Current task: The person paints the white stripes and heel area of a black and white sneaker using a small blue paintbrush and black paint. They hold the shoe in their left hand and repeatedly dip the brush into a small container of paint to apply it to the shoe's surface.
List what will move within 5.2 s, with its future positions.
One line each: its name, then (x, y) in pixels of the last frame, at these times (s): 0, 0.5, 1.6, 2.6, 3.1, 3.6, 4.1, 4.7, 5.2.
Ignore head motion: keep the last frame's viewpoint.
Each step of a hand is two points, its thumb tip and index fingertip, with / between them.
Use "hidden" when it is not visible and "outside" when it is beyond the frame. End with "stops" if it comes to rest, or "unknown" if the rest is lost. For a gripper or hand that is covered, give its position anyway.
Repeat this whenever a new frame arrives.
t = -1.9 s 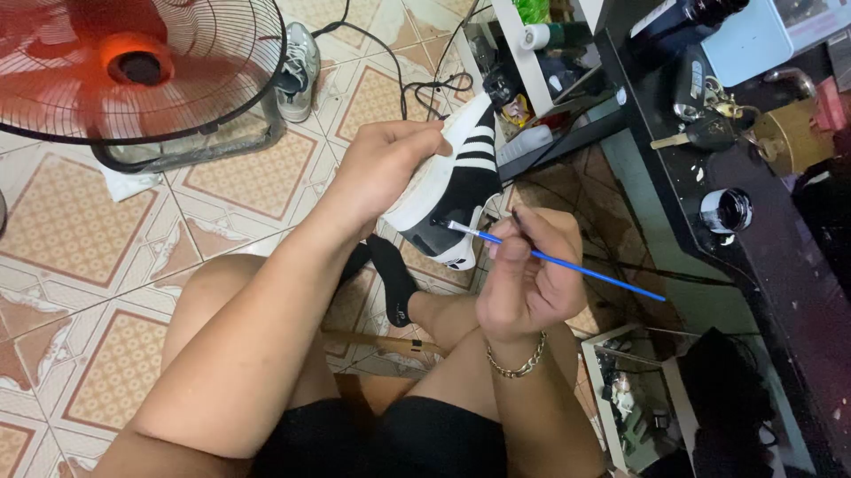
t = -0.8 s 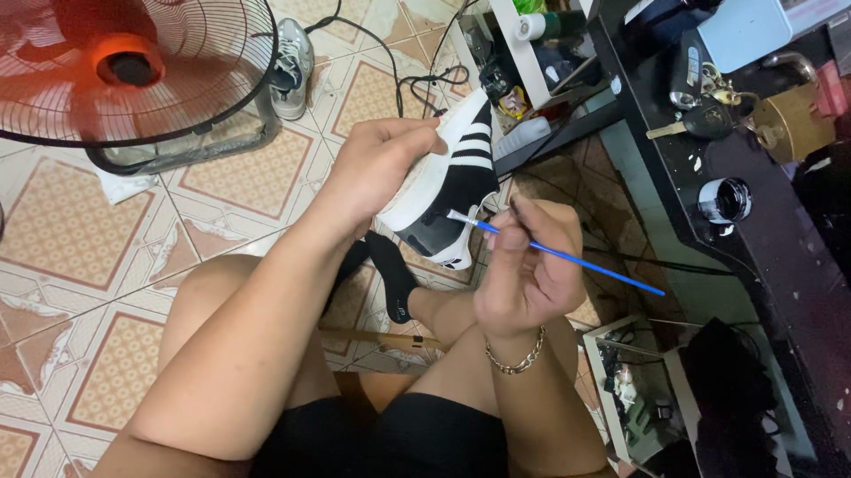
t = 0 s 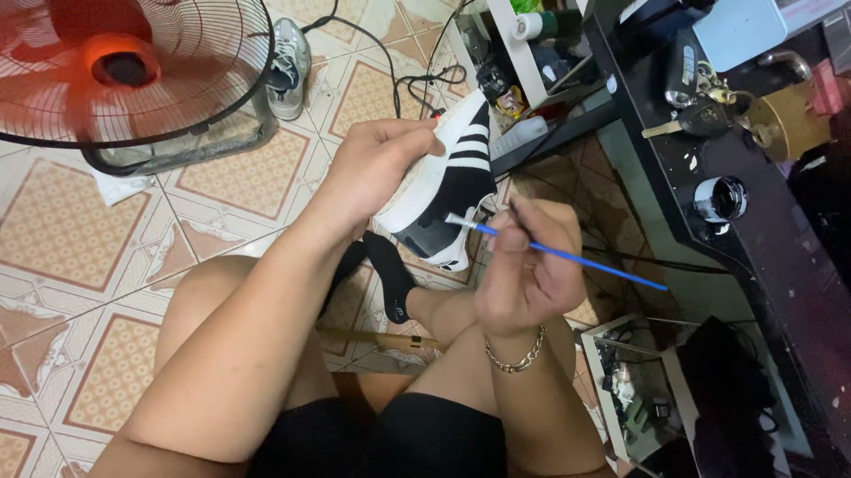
blue paintbrush: (551, 251) (547, 248) (579, 236) (829, 249) (845, 279) (587, 229) (571, 227) (570, 231) (576, 232)
right hand: (510, 228)/(523, 199) (505, 227)/(519, 198) (552, 212)/(564, 181) (797, 206)/(822, 181) outside (562, 212)/(568, 180) (540, 209)/(544, 179) stops

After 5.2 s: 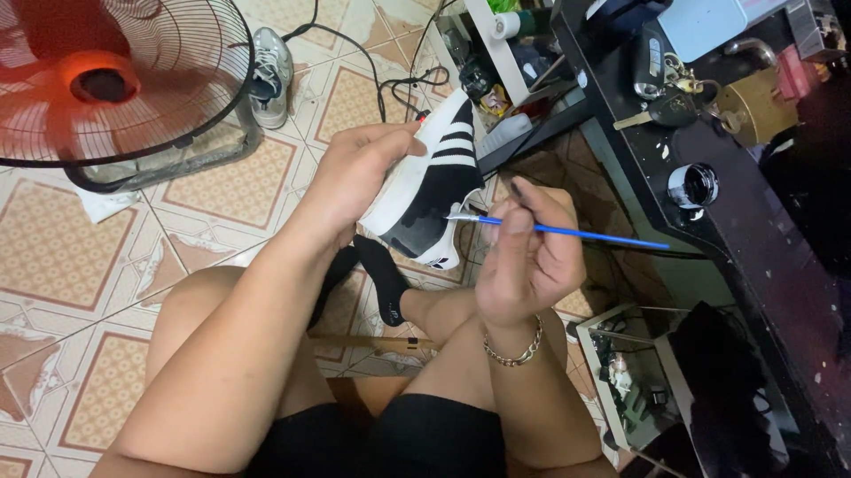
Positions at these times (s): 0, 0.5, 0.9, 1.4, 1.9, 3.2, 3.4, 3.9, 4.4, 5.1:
black and white striped sneaker: (429, 182) (429, 172) (425, 123) (404, 120) (411, 119) (413, 127) stops
blue paintbrush: (552, 230) (599, 248) (795, 290) (780, 241) (781, 241) (613, 237) (617, 239) (615, 239) stops
left hand: (408, 144)/(427, 153) (402, 139)/(422, 134) (416, 145)/(421, 145) (437, 173)/(449, 148) (445, 181)/(454, 146) (451, 183)/(455, 146) (453, 183)/(456, 149) stops
right hand: (515, 213)/(518, 183) (571, 226)/(577, 196) (802, 259)/(831, 238) (760, 199)/(788, 174) (760, 197)/(789, 175) (594, 206)/(605, 181) (596, 206)/(609, 183) (594, 208)/(608, 181) (590, 206)/(604, 181) (583, 207)/(597, 181)

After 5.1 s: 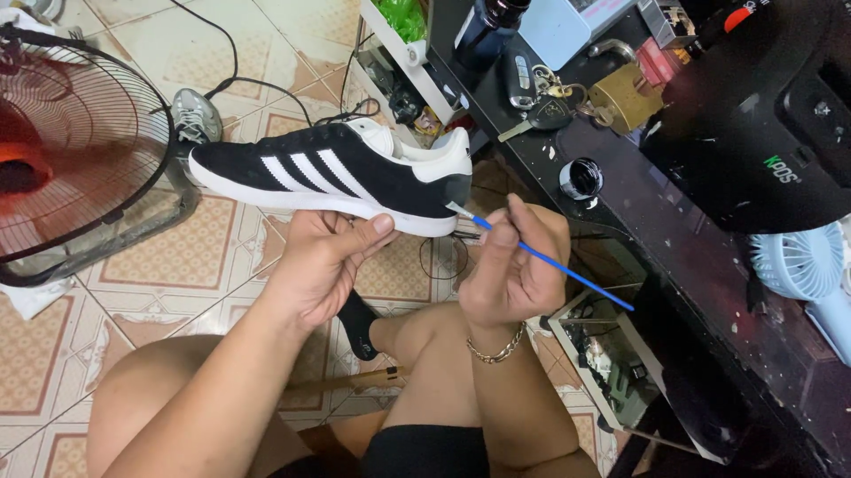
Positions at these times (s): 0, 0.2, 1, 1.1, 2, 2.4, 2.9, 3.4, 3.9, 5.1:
black and white striped sneaker: (334, 174) (335, 174) (345, 179) (347, 180) (356, 187) (350, 181) stops
blue paintbrush: (536, 254) (535, 251) (691, 250) (685, 237) (646, 273) (544, 258) (545, 252) (547, 247) (581, 266) (694, 269)
right hand: (502, 223)/(511, 197) (503, 221)/(509, 194) (678, 216)/(706, 192) (664, 200)/(694, 174) (632, 238)/(652, 207) (519, 232)/(531, 207) (519, 224)/(528, 199) (523, 219)/(532, 196) (558, 232)/(576, 199) (679, 225)/(723, 200)

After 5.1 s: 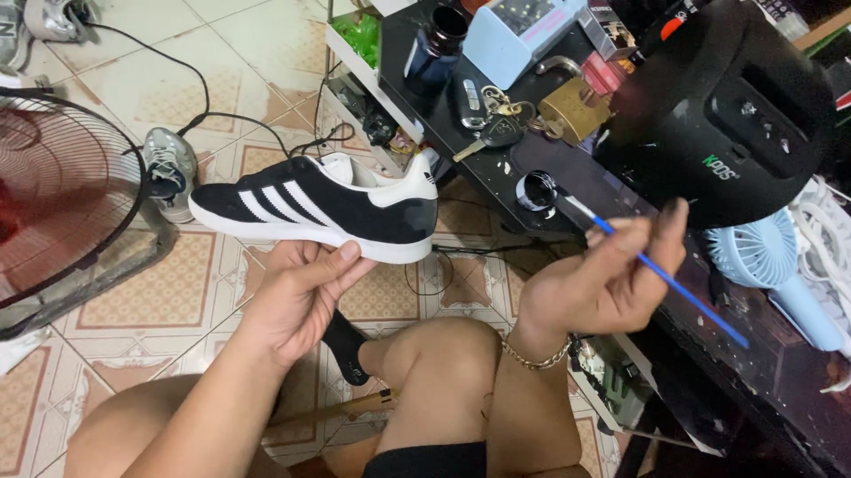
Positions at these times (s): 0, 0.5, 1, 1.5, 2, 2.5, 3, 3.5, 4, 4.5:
blue paintbrush: (650, 266) (505, 277) (504, 272) (506, 272) (510, 269) (645, 263) (633, 236) (538, 272) (516, 264) (517, 262)
right hand: (632, 225)/(670, 198) (477, 256)/(496, 229) (479, 248)/(488, 223) (483, 242)/(492, 218) (484, 239)/(496, 216) (635, 232)/(658, 203) (609, 202)/(630, 176) (520, 251)/(539, 215) (489, 239)/(500, 211) (489, 235)/(498, 209)

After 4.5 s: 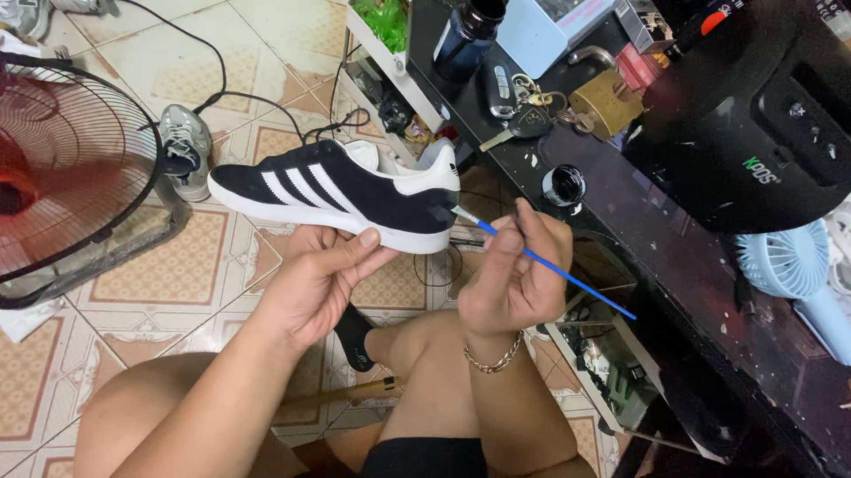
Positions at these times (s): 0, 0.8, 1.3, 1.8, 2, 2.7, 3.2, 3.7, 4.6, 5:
blue paintbrush: (539, 259) (600, 283) (660, 232) (591, 266) (539, 257) (532, 257) (540, 259) (559, 264) (668, 250) (558, 274)
right hand: (510, 230)/(522, 204) (580, 248)/(604, 214) (638, 197)/(660, 170) (572, 242)/(594, 208) (512, 233)/(520, 205) (502, 231)/(511, 203) (506, 233)/(516, 205) (528, 237)/(539, 205) (651, 213)/(669, 189) (535, 252)/(550, 220)

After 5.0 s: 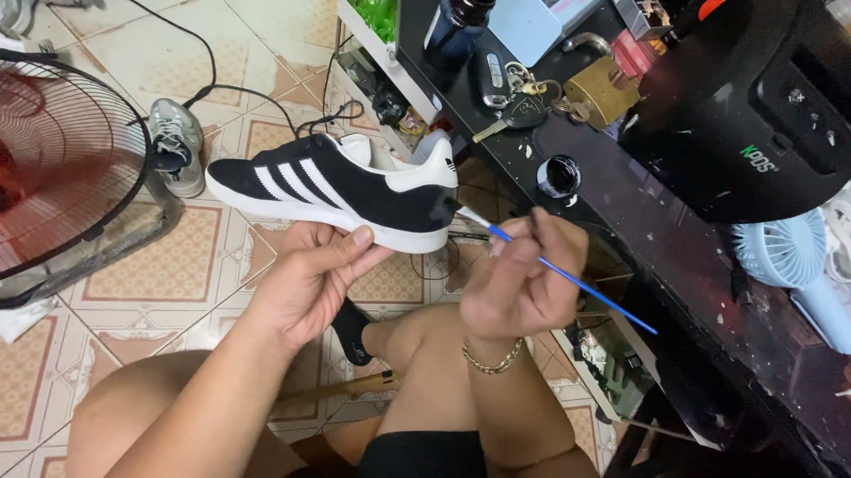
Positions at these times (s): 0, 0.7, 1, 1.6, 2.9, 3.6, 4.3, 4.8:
blue paintbrush: (552, 267) (538, 253) (540, 253) (545, 251) (638, 274) (547, 258) (554, 250) (669, 249)
left hand: (363, 231)/(369, 190) (364, 234)/(372, 193) (363, 234)/(369, 192) (360, 234)/(364, 187) (357, 232)/(378, 210) (360, 232)/(380, 209) (357, 233)/(377, 222) (351, 234)/(373, 225)
right hand: (528, 245)/(543, 212) (512, 228)/(525, 199) (513, 228)/(524, 200) (519, 224)/(527, 198) (626, 240)/(651, 207) (522, 238)/(536, 205) (528, 225)/(540, 194) (662, 221)/(686, 191)

